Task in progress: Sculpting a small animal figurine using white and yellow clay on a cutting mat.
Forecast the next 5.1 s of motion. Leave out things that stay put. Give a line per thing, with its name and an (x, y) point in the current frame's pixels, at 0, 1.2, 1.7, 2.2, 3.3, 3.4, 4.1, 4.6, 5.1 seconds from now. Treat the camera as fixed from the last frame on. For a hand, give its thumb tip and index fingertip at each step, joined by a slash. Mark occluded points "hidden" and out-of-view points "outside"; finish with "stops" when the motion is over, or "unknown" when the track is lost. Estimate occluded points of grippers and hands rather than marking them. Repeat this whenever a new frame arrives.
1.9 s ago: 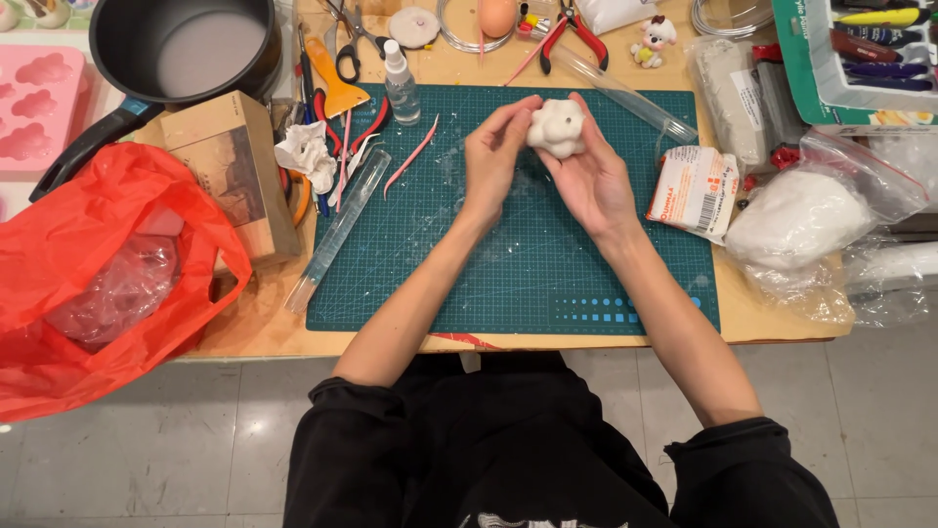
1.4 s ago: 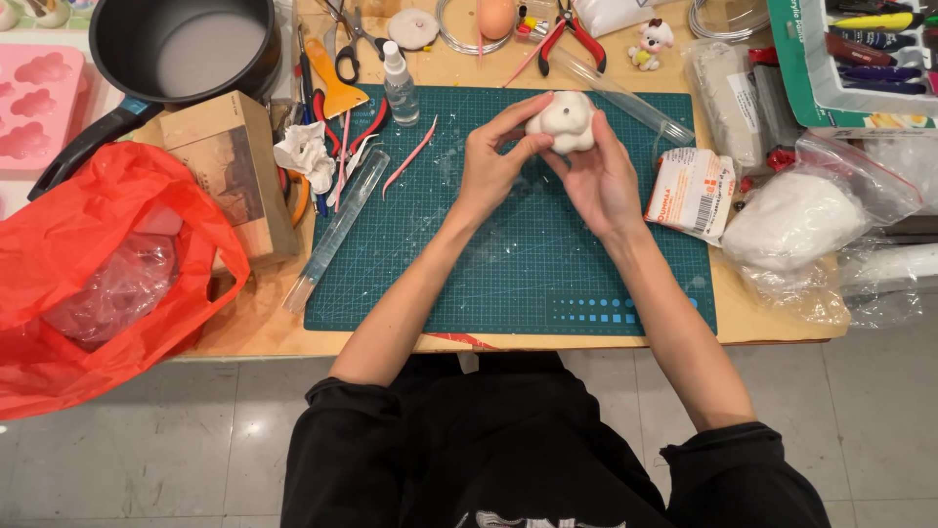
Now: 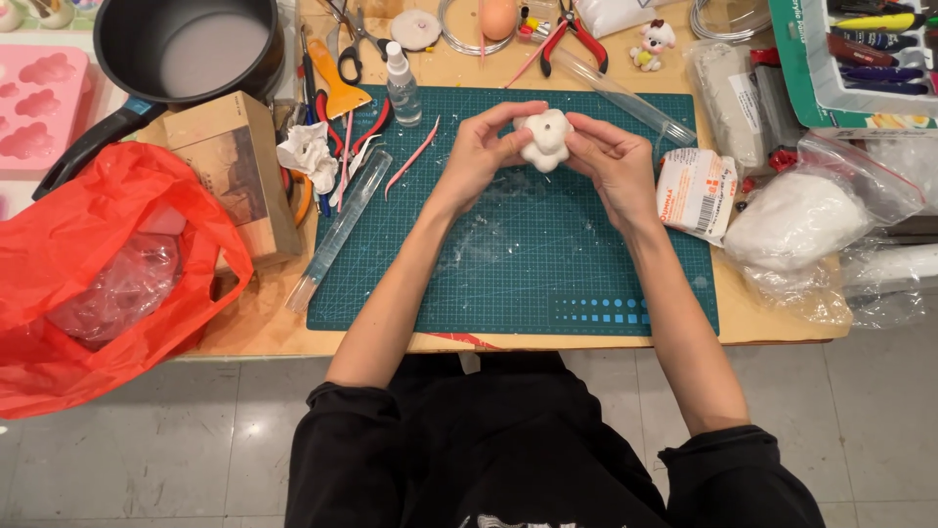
left hand: (531, 132)/(545, 106) (517, 109)/(555, 131) (533, 120)/(563, 148) (531, 116)/(560, 142) (524, 107)/(553, 122) (528, 110)/(557, 125) (527, 115)/(561, 127) (534, 121)/(559, 138) (522, 113)/(557, 129)
right hand: (572, 137)/(567, 116) (571, 130)/(562, 105) (558, 145)/(561, 125) (562, 137)/(569, 129) (583, 128)/(587, 120) (585, 124)/(598, 116) (594, 121)/(610, 87) (559, 139)/(565, 126) (585, 143)/(598, 131)

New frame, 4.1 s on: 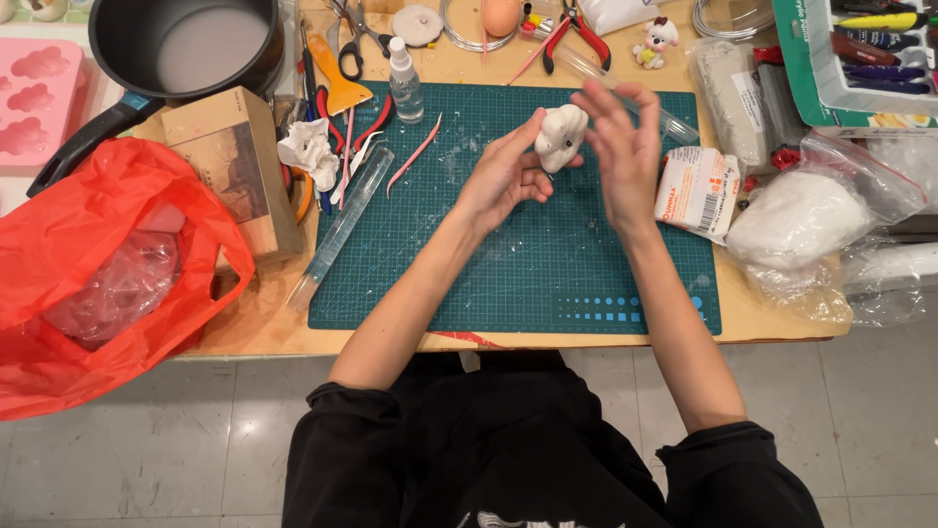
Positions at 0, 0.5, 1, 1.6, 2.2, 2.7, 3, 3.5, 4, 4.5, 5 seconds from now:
white clay figurine: (560, 136) (558, 142) (555, 135) (563, 147) (548, 119) (538, 103) (536, 104) (529, 97) (558, 109) (557, 106) (548, 112)
left hand: (533, 114)/(567, 126) (541, 120)/(565, 137) (529, 111)/(563, 128) (548, 123)/(571, 141) (520, 96)/(557, 116) (505, 96)/(552, 97) (498, 103)/(547, 94) (490, 95)/(537, 82) (523, 111)/(563, 100) (536, 120)/(548, 102) (505, 93)/(566, 105)
right hand: (601, 121)/(618, 86) (566, 138)/(572, 126) (592, 142)/(606, 131) (581, 137)/(587, 135) (618, 201)/(633, 208) (623, 199)/(591, 199) (540, 222)/(530, 189) (531, 238)/(520, 228) (558, 146)/(564, 131) (568, 143)/(573, 141) (615, 172)/(624, 172)

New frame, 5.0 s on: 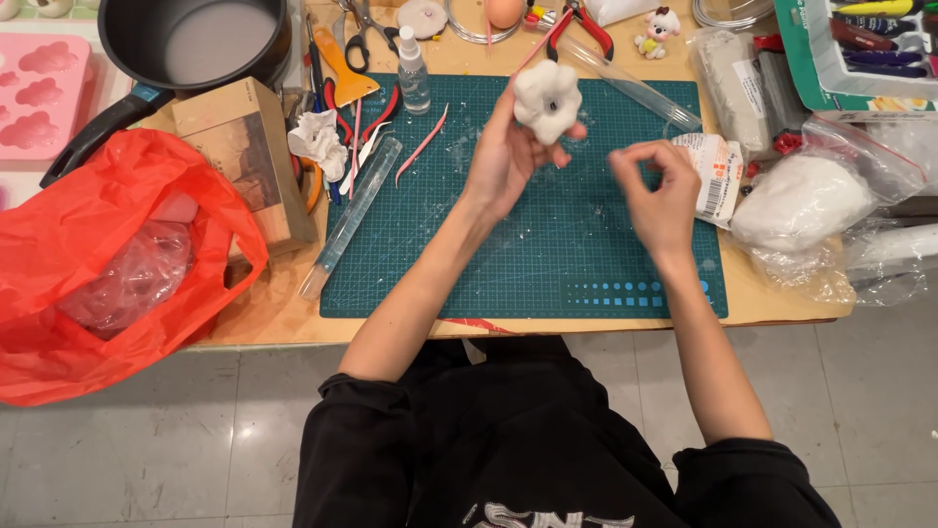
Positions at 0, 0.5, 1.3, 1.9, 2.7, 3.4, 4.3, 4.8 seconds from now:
white clay figurine: (547, 100) (559, 158) (549, 153) (558, 156) (580, 132) (564, 129) (557, 133) (571, 139)
left hand: (503, 82)/(564, 93) (533, 107)/(558, 172) (525, 100)/(548, 159) (547, 100)/(543, 139) (567, 144)/(566, 108) (571, 131)/(551, 108) (566, 147)/(551, 114) (549, 127)/(556, 108)
right hand: (615, 159)/(623, 158) (558, 130)/(542, 114) (574, 125)/(574, 80) (592, 112)/(535, 113) (606, 107)/(562, 103) (593, 108)/(560, 81) (578, 128)/(565, 78) (601, 97)/(585, 70)

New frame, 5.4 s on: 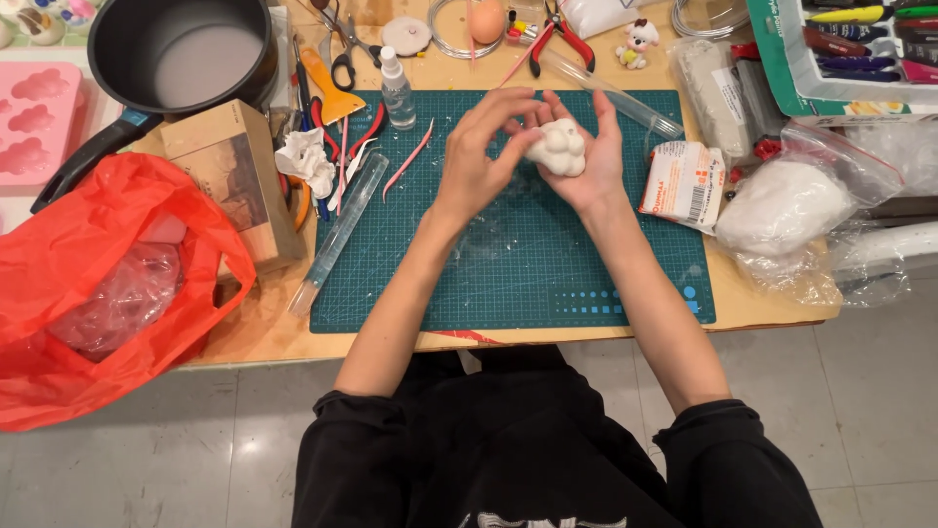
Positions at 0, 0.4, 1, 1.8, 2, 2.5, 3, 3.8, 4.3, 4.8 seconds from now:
white clay figurine: (558, 148) (558, 154) (554, 165) (511, 128) (506, 127) (447, 72) (472, 50) (511, 99) (510, 101) (518, 101)
left hand: (534, 133)/(537, 106) (542, 172)/(558, 117) (541, 185)/(554, 122) (525, 159)/(514, 102) (518, 157)/(509, 103) (461, 96)/(463, 64) (493, 77)/(472, 24) (515, 133)/(518, 68) (499, 124)/(487, 96) (505, 124)/(494, 91)
right hand: (602, 90)/(550, 94) (608, 89)/(555, 91) (594, 92)/(537, 101) (533, 129)/(525, 92) (541, 127)/(523, 96) (609, 84)/(584, 70) (515, 107)/(495, 100) (540, 111)/(539, 84) (532, 117)/(538, 100) (540, 120)/(541, 100)

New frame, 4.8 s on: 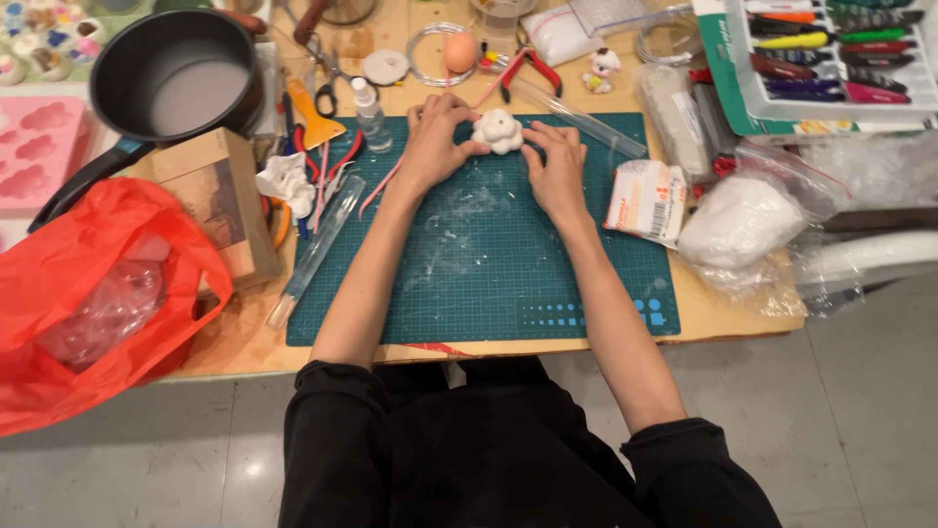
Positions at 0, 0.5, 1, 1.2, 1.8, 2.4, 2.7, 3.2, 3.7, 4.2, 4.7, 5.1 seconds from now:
white clay figurine: (498, 132) (517, 128) stops
zip bag of white clay: (752, 213) (752, 213) (768, 226) (784, 232) (896, 299) (631, 258) (625, 261) (663, 271) (668, 268) (713, 259) (705, 227) (705, 227)
plastic wrap with yellow, pink and teal clay pieces: hidden hidden hidden hidden (761, 203) (761, 203) (761, 203) (741, 198) (737, 201) (768, 193) (779, 191) (760, 199)
left hand: (488, 153)/(477, 122) (536, 132)/(531, 108) (698, 210)/(700, 196) (697, 205)/(700, 189) (744, 215)/(748, 197) (576, 233)/(585, 233) (569, 246)/(578, 248) (626, 253)/(626, 257) (627, 250)/(626, 250) (705, 225)/(709, 227) (745, 145)/(742, 104) (741, 180)/(762, 162)
right hand: (522, 149)/(522, 131) (761, 169)/(775, 136) (742, 221)/(797, 221) (749, 243)/(820, 211) outside/(900, 257) (619, 286)/(613, 225) (620, 269)/(642, 215) (731, 204)/(764, 194) (733, 210)/(748, 210) (774, 204)/(775, 197) (798, 204)/(808, 196) (758, 219)/(784, 189)

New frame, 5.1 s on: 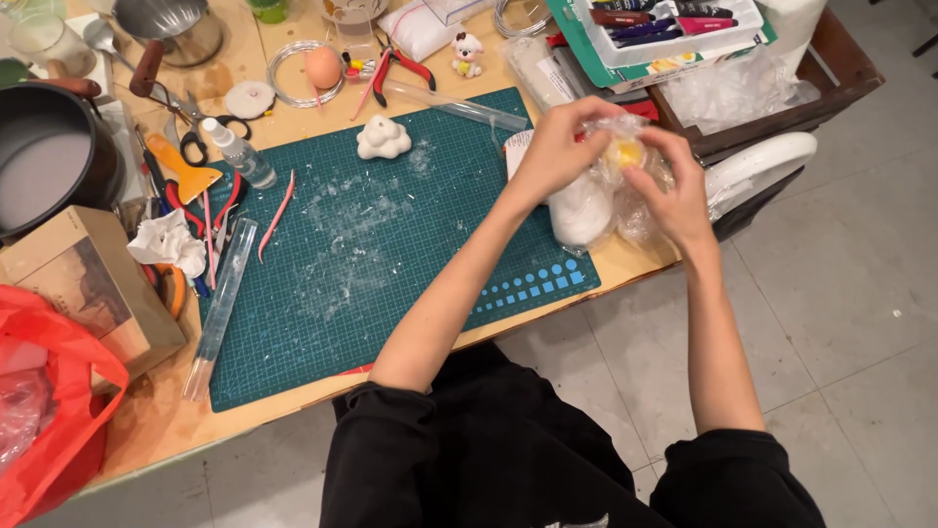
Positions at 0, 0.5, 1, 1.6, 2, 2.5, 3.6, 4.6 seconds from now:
plastic wrap with yellow, pink and teal clay pieces: (626, 150) (547, 130) (451, 170) (466, 205) (457, 204) (454, 202) (452, 203) (464, 221)
left hand: (609, 136)/(622, 115) (488, 99)/(493, 103) (343, 118)/(374, 125) (468, 216)/(450, 192) (434, 185)/(432, 189) (446, 204)/(436, 199) (425, 181)/(437, 193) (452, 230)/(442, 229)
right hand: (632, 168)/(647, 135) (565, 153)/(564, 121) (506, 175)/(500, 200) (500, 171)/(492, 183) (488, 192)/(499, 176) (483, 196)/(490, 172) (500, 203)/(483, 173) (509, 193)/(514, 180)

